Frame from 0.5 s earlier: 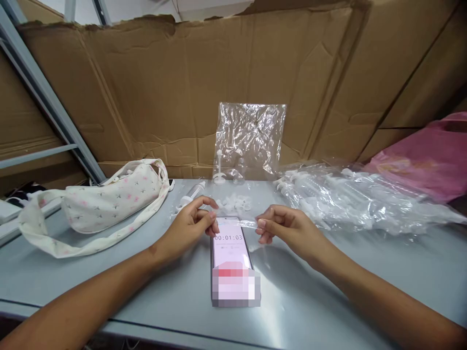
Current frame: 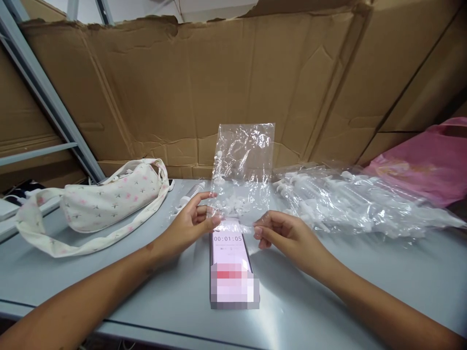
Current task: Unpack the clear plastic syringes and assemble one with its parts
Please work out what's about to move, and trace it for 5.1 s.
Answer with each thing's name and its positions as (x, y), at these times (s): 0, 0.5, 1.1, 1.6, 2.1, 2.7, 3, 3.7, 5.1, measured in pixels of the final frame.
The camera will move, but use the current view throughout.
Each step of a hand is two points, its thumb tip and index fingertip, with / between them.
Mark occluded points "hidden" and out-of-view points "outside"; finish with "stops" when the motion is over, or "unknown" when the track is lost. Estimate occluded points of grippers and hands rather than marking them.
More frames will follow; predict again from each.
empty clear plastic bag: (243, 173) (237, 155) (158, 122) (145, 138) (162, 168) (181, 202) (183, 203) (185, 200) (185, 200)
large clear syringe with white plunger: (187, 200) (187, 200) (187, 200) (180, 208) (211, 201) (272, 214) (271, 231) (270, 235) (256, 223)
left hand: (222, 216)/(217, 198) (216, 215)/(215, 199) (181, 180)/(175, 165) (167, 176)/(164, 163) (170, 195)/(165, 172) (173, 216)/(179, 191) (176, 220)/(181, 200) (181, 214)/(185, 211) (217, 235)/(216, 225)
right hand: (253, 228)/(260, 238) (250, 226)/(251, 230) (225, 209)/(216, 201) (196, 201)/(184, 203) (224, 201)/(211, 190) (275, 218)/(269, 197) (276, 233)/(273, 206) (273, 237)/(269, 213) (276, 224)/(261, 209)

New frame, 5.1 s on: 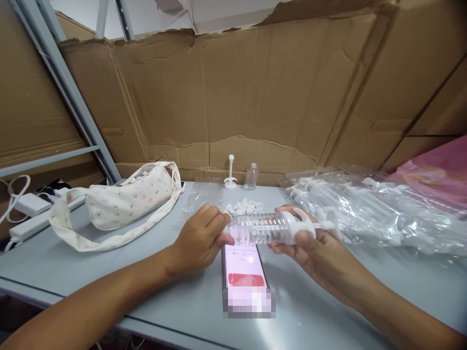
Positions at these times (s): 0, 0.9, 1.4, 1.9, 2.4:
large clear syringe with white plunger: (276, 228) (276, 224) (265, 213) (266, 212) (262, 201)
left hand: (234, 239)/(231, 228) (233, 219)/(228, 234) (224, 209)/(221, 220) (225, 210)/(223, 220) (216, 199)/(213, 215)
right hand: (296, 230)/(278, 215) (294, 228)/(276, 211) (296, 211)/(280, 212) (296, 214)/(286, 212) (307, 200)/(307, 205)

